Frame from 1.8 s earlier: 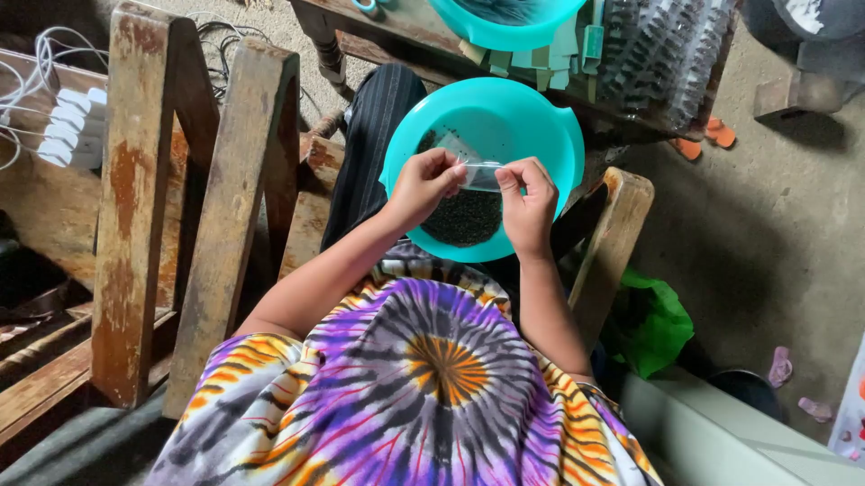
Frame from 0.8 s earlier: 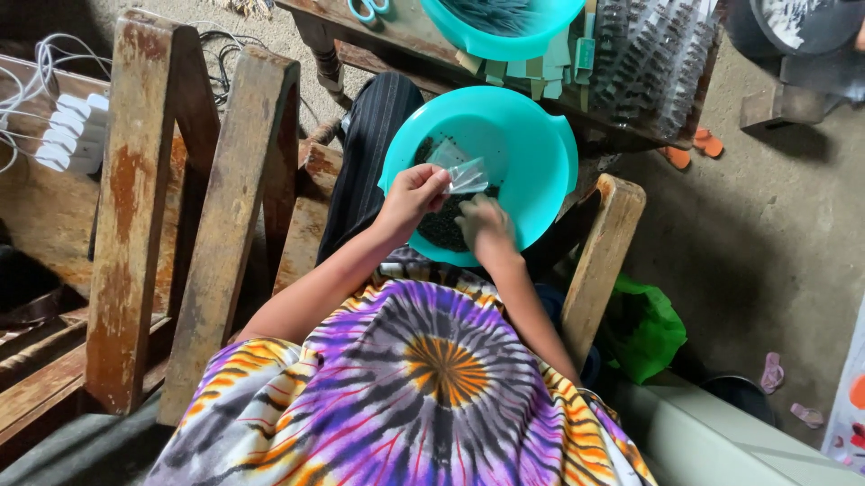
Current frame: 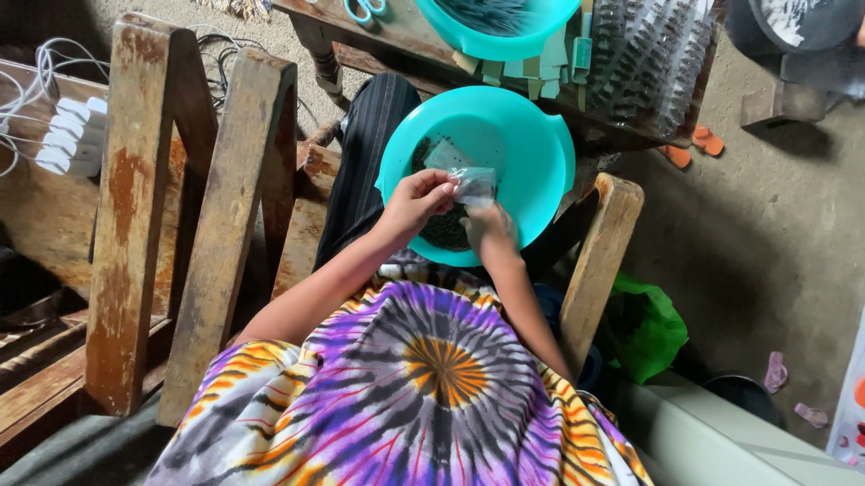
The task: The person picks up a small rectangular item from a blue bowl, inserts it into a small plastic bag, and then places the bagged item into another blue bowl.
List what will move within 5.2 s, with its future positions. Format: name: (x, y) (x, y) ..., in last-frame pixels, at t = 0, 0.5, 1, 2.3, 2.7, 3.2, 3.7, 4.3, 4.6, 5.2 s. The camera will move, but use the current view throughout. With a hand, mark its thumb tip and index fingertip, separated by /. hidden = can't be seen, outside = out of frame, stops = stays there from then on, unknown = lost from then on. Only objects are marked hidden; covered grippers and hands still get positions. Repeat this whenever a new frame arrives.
left hand: (452, 186)/(456, 183) (446, 180)/(452, 190) (453, 190)/(460, 199) (444, 183)/(452, 192) (442, 181)/(450, 187) (444, 185)/(451, 190) (447, 185)/(454, 187) (465, 192)/(458, 162) (468, 200)/(471, 192) (475, 183)/(475, 175)
right hand: (452, 219)/(482, 204) (470, 211)/(475, 208) (494, 189)/(491, 179) (501, 183)/(490, 174) (435, 229)/(451, 210) (497, 196)/(497, 190) (493, 184)/(491, 177) (484, 183)/(490, 190) (476, 187)/(485, 192) (484, 182)/(487, 188)

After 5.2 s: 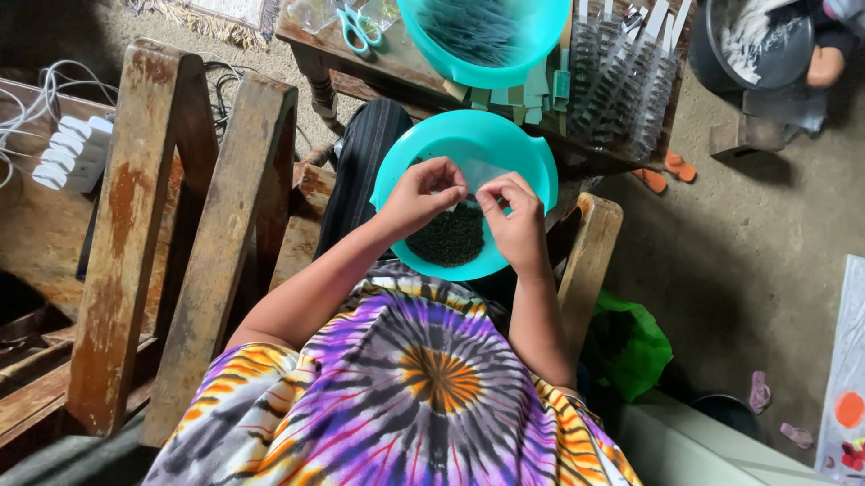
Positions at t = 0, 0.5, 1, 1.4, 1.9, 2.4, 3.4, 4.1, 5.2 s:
small clear plastic bag: (477, 182) (461, 177) (483, 176) (483, 172) (482, 178) (480, 186) (476, 205) (483, 189) (477, 192)
left hand: (468, 193)/(468, 185) (459, 170)/(463, 173) (473, 191)/(479, 152) (471, 188)/(476, 152) (473, 181)/(474, 176) (474, 197)/(469, 188) (470, 200)/(477, 199) (477, 198)/(482, 178) (472, 209)/(482, 170)
right hand: (477, 190)/(480, 196) (456, 205)/(462, 199) (478, 188)/(479, 194) (480, 184)/(484, 191) (478, 191)/(481, 185) (444, 237)/(448, 232) (479, 208)/(482, 202) (480, 197)/(486, 197) (472, 201)/(480, 198)

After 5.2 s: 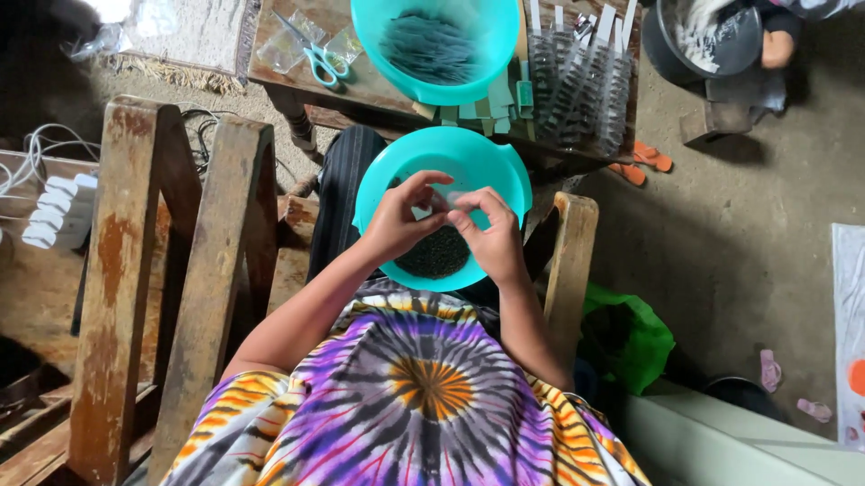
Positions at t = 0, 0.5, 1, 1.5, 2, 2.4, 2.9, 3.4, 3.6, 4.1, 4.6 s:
small clear plastic bag: (450, 203) (450, 213) (450, 224) (459, 225) (445, 219) (494, 43) outside hidden hidden hidden hidden
left hand: (447, 219)/(452, 181) (442, 229)/(448, 203) (447, 227)/(451, 221) (450, 231)/(454, 224) (439, 229)/(443, 216) (441, 243)/(442, 201) (436, 239)/(439, 207) (438, 240)/(443, 212) (428, 226)/(435, 210) (391, 207)/(401, 196) (408, 212)/(412, 198)
right hand: (445, 211)/(454, 208) (446, 224)/(455, 205) (445, 224)/(450, 225) (464, 215)/(469, 218) (451, 218)/(452, 217) (496, 39)/(499, 36) outside outside outside (426, 207)/(431, 185) (443, 184)/(442, 181)

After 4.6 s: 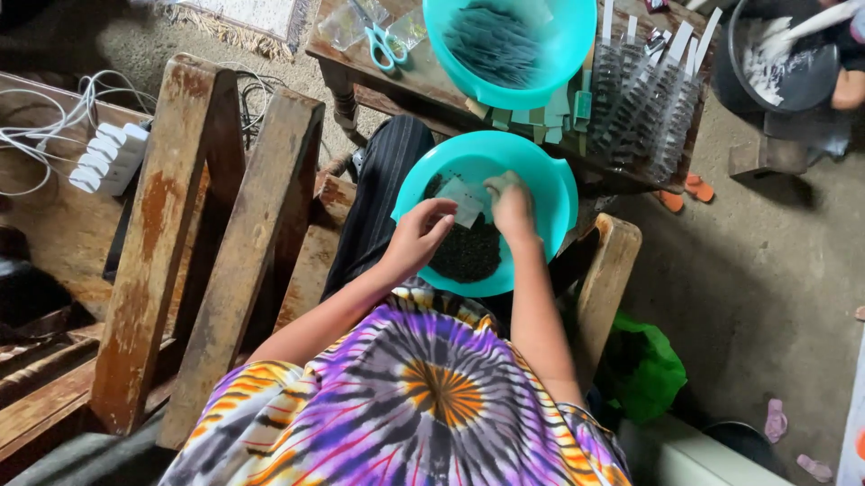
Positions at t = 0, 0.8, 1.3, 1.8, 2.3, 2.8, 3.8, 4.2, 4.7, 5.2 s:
small clear plastic bag: (481, 197) (480, 218) (488, 226) (488, 232) (487, 229) (489, 240) (482, 214) (484, 208) (482, 213) (491, 224)
left hand: (453, 216)/(459, 203) (480, 212)/(477, 211) (476, 217)/(478, 227) (476, 227)/(471, 231) (471, 219)/(470, 221) (482, 236)/(478, 229) (467, 212)/(464, 211) (465, 206)/(466, 209) (463, 209)/(463, 212) (474, 217)/(473, 220)
right hand: (488, 190)/(487, 186) (496, 216)/(495, 224) (499, 224)/(494, 241) (499, 229)/(496, 245) (502, 234)/(504, 228) (501, 241)/(499, 236) (461, 256)/(475, 252) (470, 262)/(475, 262) (492, 242)/(493, 240) (513, 223)/(512, 216)

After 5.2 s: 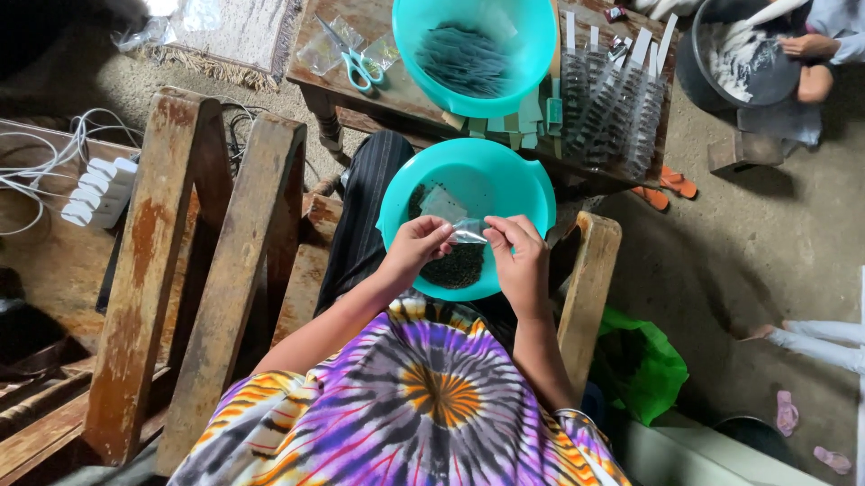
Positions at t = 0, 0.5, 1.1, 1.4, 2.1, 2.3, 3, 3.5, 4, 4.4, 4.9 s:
small clear plastic bag: (468, 231) (464, 227) (463, 225) (470, 228) (473, 224) (470, 226) (482, 214) (487, 210) (495, 217) (484, 211) (477, 216)
left hand: (452, 225)/(452, 229) (447, 223)/(447, 227) (445, 222)/(445, 226) (453, 223)/(453, 225) (466, 233)/(464, 206) (471, 235)/(473, 226) (475, 224)/(472, 197) (478, 222)/(481, 178) (479, 233)/(484, 183) (479, 230)/(482, 184) (469, 225)/(479, 185)
right hand: (485, 227)/(485, 221) (450, 276)/(459, 262) (489, 232)/(489, 228) (488, 224)/(484, 216) (487, 230)/(486, 230) (478, 231)/(475, 227) (483, 222)/(486, 229) (487, 221)/(488, 226) (486, 227)/(487, 233) (482, 224)/(482, 231) (476, 224)/(479, 230)

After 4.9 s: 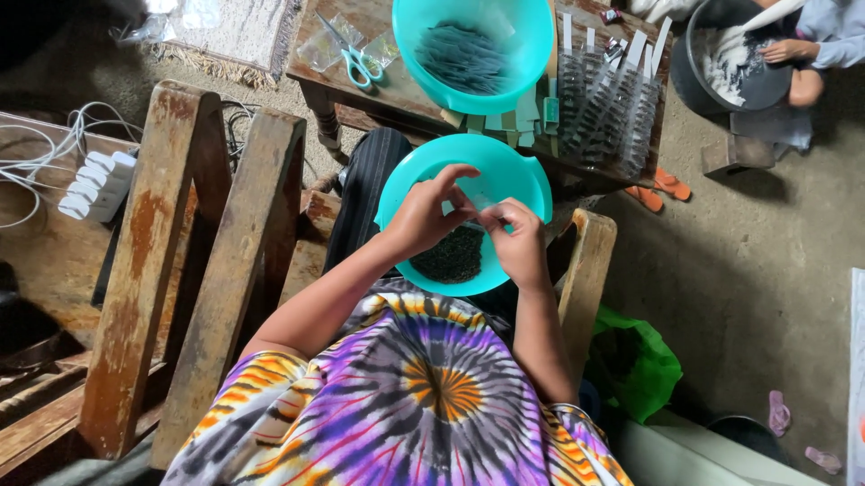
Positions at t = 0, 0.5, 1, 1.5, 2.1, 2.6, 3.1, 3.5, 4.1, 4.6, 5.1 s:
small clear plastic bag: (477, 204) (479, 201) (478, 207) (483, 194) (482, 196) (483, 201) (483, 205) (484, 213) (473, 220) stops
left hand: (470, 213)/(480, 173) (468, 214)/(478, 164) (468, 210)/(483, 183) (466, 210)/(475, 170) (468, 209)/(469, 203) (469, 216)/(473, 193) (465, 215)/(468, 191) (463, 222)/(470, 197) (457, 235)/(466, 209) (450, 235)/(454, 208) (453, 227)/(455, 201)
right hand: (476, 212)/(480, 219) (475, 212)/(478, 216) (475, 212)/(479, 221) (484, 212)/(482, 213) (482, 211)/(480, 212) (472, 217)/(476, 210) (468, 219)/(474, 214) (468, 217)/(471, 215) (477, 219)/(472, 218) (468, 225)/(459, 221) (468, 225)/(469, 222)

